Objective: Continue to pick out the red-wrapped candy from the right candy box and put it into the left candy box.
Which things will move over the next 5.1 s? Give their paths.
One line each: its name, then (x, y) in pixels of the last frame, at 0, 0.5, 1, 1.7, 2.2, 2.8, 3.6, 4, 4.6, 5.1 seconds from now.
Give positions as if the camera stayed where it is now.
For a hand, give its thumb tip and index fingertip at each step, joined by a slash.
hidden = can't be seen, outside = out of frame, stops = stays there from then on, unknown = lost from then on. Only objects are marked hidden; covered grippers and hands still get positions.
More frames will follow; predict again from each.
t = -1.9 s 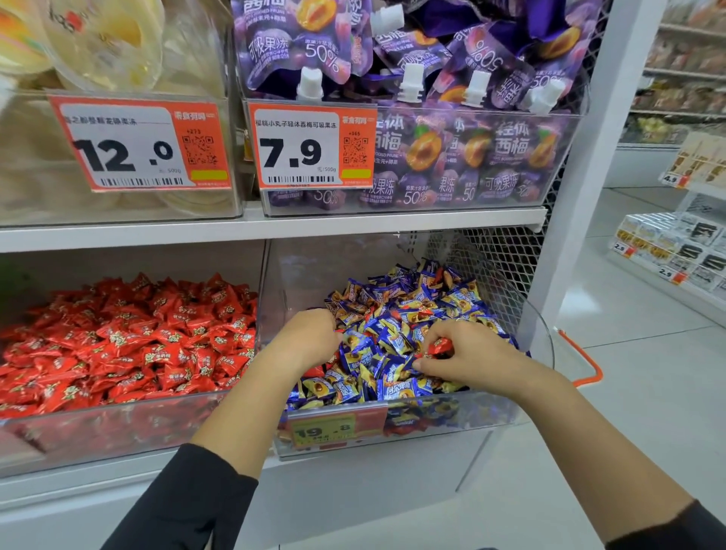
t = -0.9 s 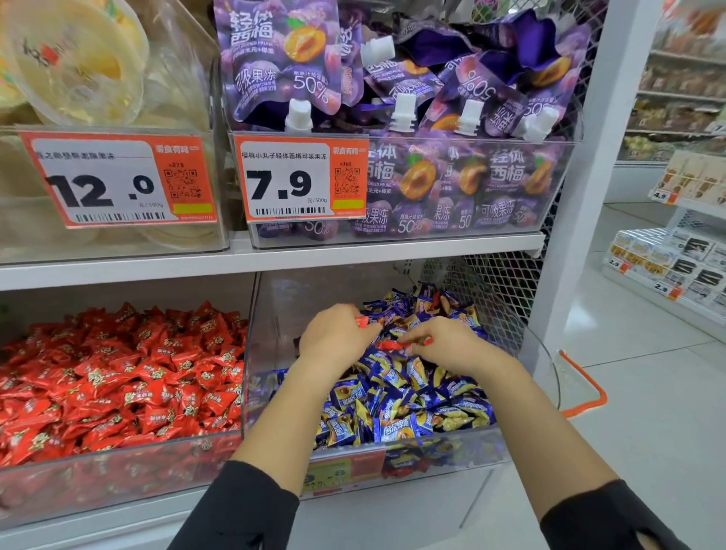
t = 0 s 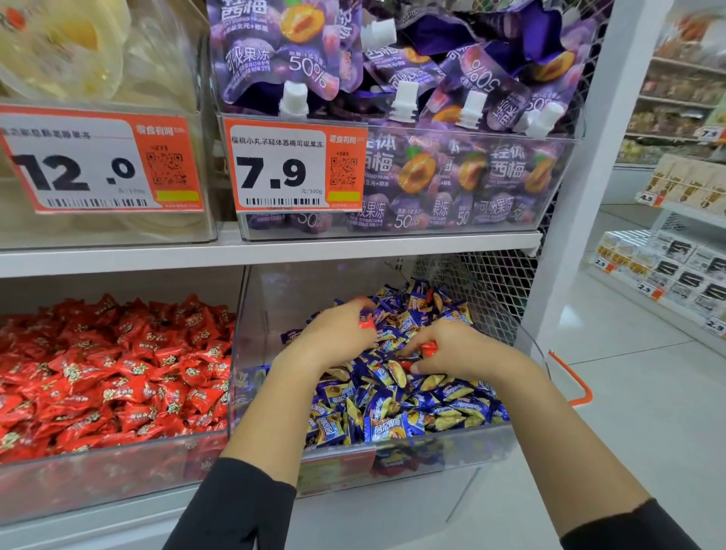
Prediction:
first bunch of red candies: (428, 348) (416, 340) (434, 321) (414, 317) hidden hidden hidden hidden hidden hidden
second bunch of red candies: (366, 321) (310, 348) (320, 373) (310, 322) (100, 328) hidden hidden hidden hidden hidden
left hand: (370, 329)/(377, 314) (293, 360)/(295, 361) (326, 394)/(318, 358) (337, 324)/(321, 311) (128, 315)/(110, 305) (260, 348)/(255, 334) (247, 353)/(249, 348) (250, 354)/(250, 333) (249, 356)/(247, 335) (340, 341)/(352, 332)
right hand: (407, 367)/(398, 356) (398, 346)/(398, 339) (417, 325)/(416, 323) (385, 302)/(378, 307) (105, 327)/(124, 310) (284, 388)/(284, 363) (352, 352)/(356, 351) (287, 388)/(279, 362) (386, 332)/(393, 323) (417, 337)/(396, 336)

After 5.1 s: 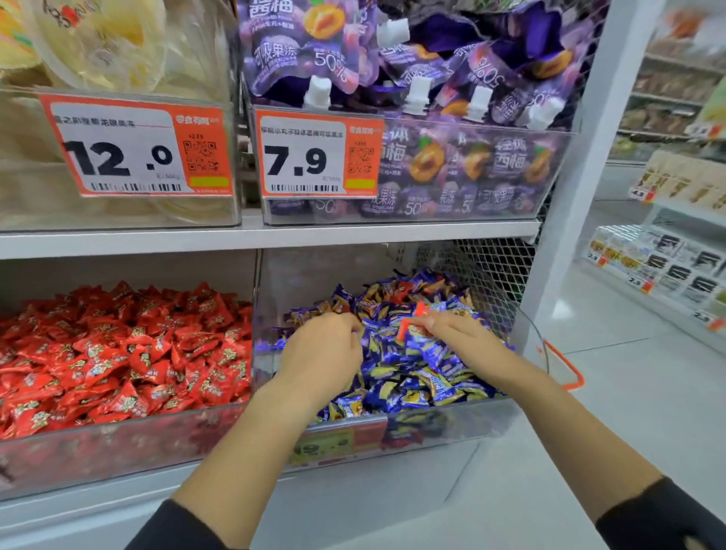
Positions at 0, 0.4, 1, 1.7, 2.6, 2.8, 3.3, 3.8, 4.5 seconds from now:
third bunch of red candies: hidden (440, 348) (440, 348) (456, 302) (404, 316) (408, 318) (434, 332) (440, 336) (444, 339)
fourth bunch of red candies: hidden (407, 344) (386, 327) (343, 311) hidden hidden hidden hidden hidden
left hand: (351, 323)/(361, 315) (401, 335)/(397, 321) (369, 312)/(380, 303) (357, 309)/(343, 336) (339, 315)/(351, 307) (332, 324)/(334, 327) (341, 324)/(340, 322) (337, 330)/(324, 334) (339, 366)/(335, 365)
right hand: (423, 320)/(403, 319) (431, 320)/(423, 315) (429, 309)/(399, 311) (431, 291)/(446, 320) (402, 314)/(388, 307) (393, 324)/(394, 317) (417, 335)/(416, 332) (428, 337)/(416, 332) (432, 339)/(415, 337)

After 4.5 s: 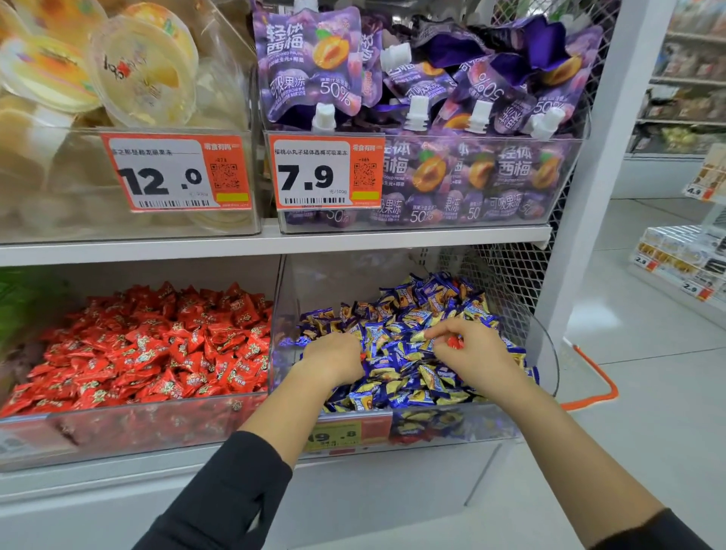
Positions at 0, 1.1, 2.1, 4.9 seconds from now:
clear bin of blue-wrapped candies: (411, 357) (411, 357) (411, 357) (390, 338)
third bunch of red candies: (453, 341) (442, 353) (338, 304) hidden
left hand: (353, 365)/(350, 363) (358, 351)/(360, 346) (298, 298)/(274, 312) (283, 329)/(274, 288)
right hand: (441, 341)/(424, 339) (426, 350)/(436, 346) (328, 296)/(315, 298) (335, 393)/(329, 390)

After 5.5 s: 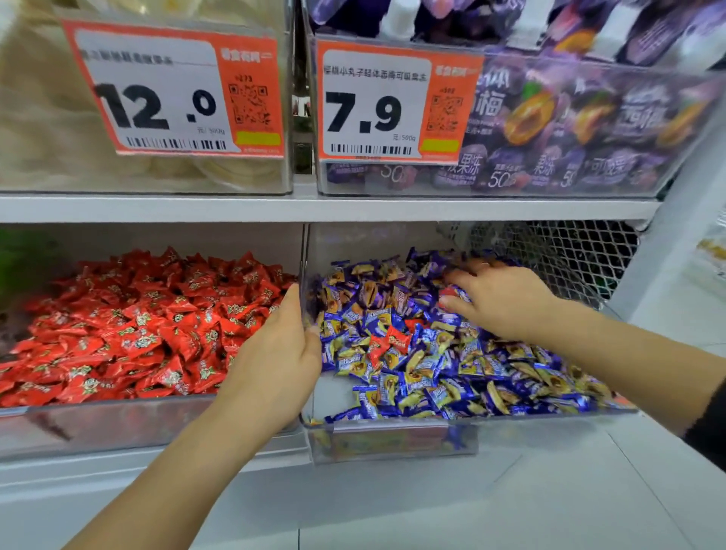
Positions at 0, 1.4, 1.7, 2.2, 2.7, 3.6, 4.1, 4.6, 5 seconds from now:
fifth bunch of red candies: (381, 346) (381, 346) (422, 331) (398, 334) (408, 343) (422, 333) (431, 328) (426, 313) (414, 358)
sixth bunch of red candies: hidden (451, 280) (451, 280) (451, 280) (451, 280) (463, 285) (447, 297) (444, 305) (454, 309)
left hand: (312, 317)/(307, 269) (394, 322)/(406, 321) (428, 334)/(415, 327) (381, 303)/(397, 304) (396, 346)/(392, 338) (414, 335)/(412, 323) (425, 332)/(417, 330) (421, 328)/(410, 328) (391, 343)/(380, 350)
right hand: (439, 296)/(442, 275) (457, 317)/(456, 316) (469, 350)/(455, 316) (482, 301)/(465, 307) (450, 332)/(425, 322) (460, 292)/(466, 277) (446, 300)/(439, 286) (450, 302)/(419, 275) (431, 319)/(442, 309)

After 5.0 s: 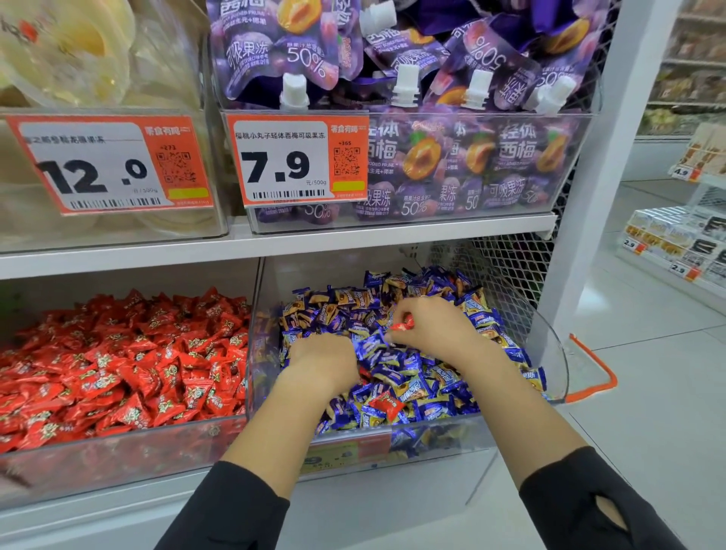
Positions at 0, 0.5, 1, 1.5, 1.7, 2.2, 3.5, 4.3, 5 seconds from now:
fifth bunch of red candies: (362, 372) (347, 359) (328, 343) (303, 322) (167, 322) hidden hidden hidden hidden
sixth bunch of red candies: (403, 323) (398, 360) (398, 363) (364, 332) (262, 331) hidden hidden hidden hidden
left hand: (348, 361)/(339, 368) (355, 363)/(369, 371) (355, 354)/(355, 357) (336, 313)/(331, 324) (193, 302)/(185, 328) (154, 303)/(165, 299) (302, 365)/(299, 347) (305, 359)/(304, 345) (307, 353)/(309, 343)
right hand: (383, 334)/(394, 324) (394, 366)/(368, 365) (382, 394)/(374, 385) (338, 349)/(347, 345) (233, 336)/(247, 336) (199, 321)/(194, 315) (375, 327)/(376, 302) (370, 407)/(330, 369) (374, 356)/(362, 330)

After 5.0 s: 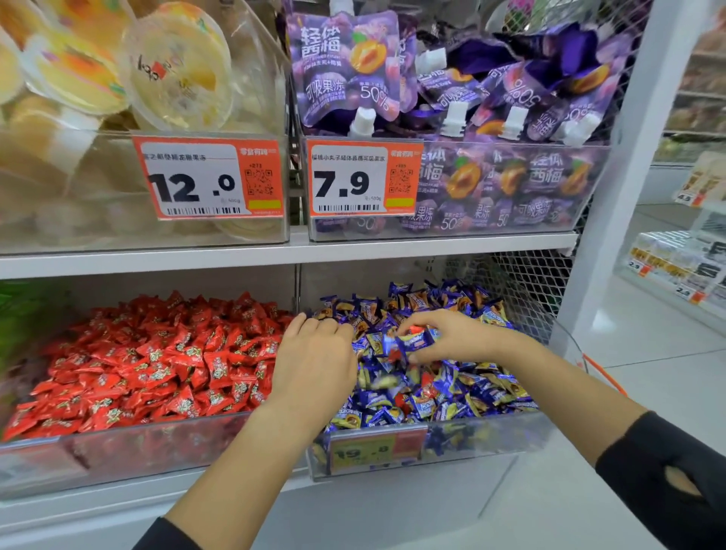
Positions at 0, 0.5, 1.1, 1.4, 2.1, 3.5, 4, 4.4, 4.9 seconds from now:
seventh bunch of red candies: hidden (409, 354) (409, 354) (402, 349) (385, 339) (239, 338) hidden hidden hidden
eighth bunch of red candies: hidden (424, 385) (424, 385) (428, 381) (426, 346) (319, 317) hidden hidden hidden
left hand: (344, 355)/(345, 345) (387, 362)/(402, 336) (383, 368)/(385, 369) (392, 401)/(402, 390) (370, 342)/(370, 330) (264, 334)/(259, 333) (243, 317)/(254, 307) (491, 368)/(505, 366) (491, 407)/(505, 378)
right hand: (405, 360)/(393, 335) (421, 355)/(410, 335) (436, 335)/(426, 314) (430, 390)/(397, 360) (421, 357)/(431, 344) (310, 328)/(298, 315) (364, 327)/(353, 323) (582, 354)/(590, 345) (565, 390)/(554, 390)

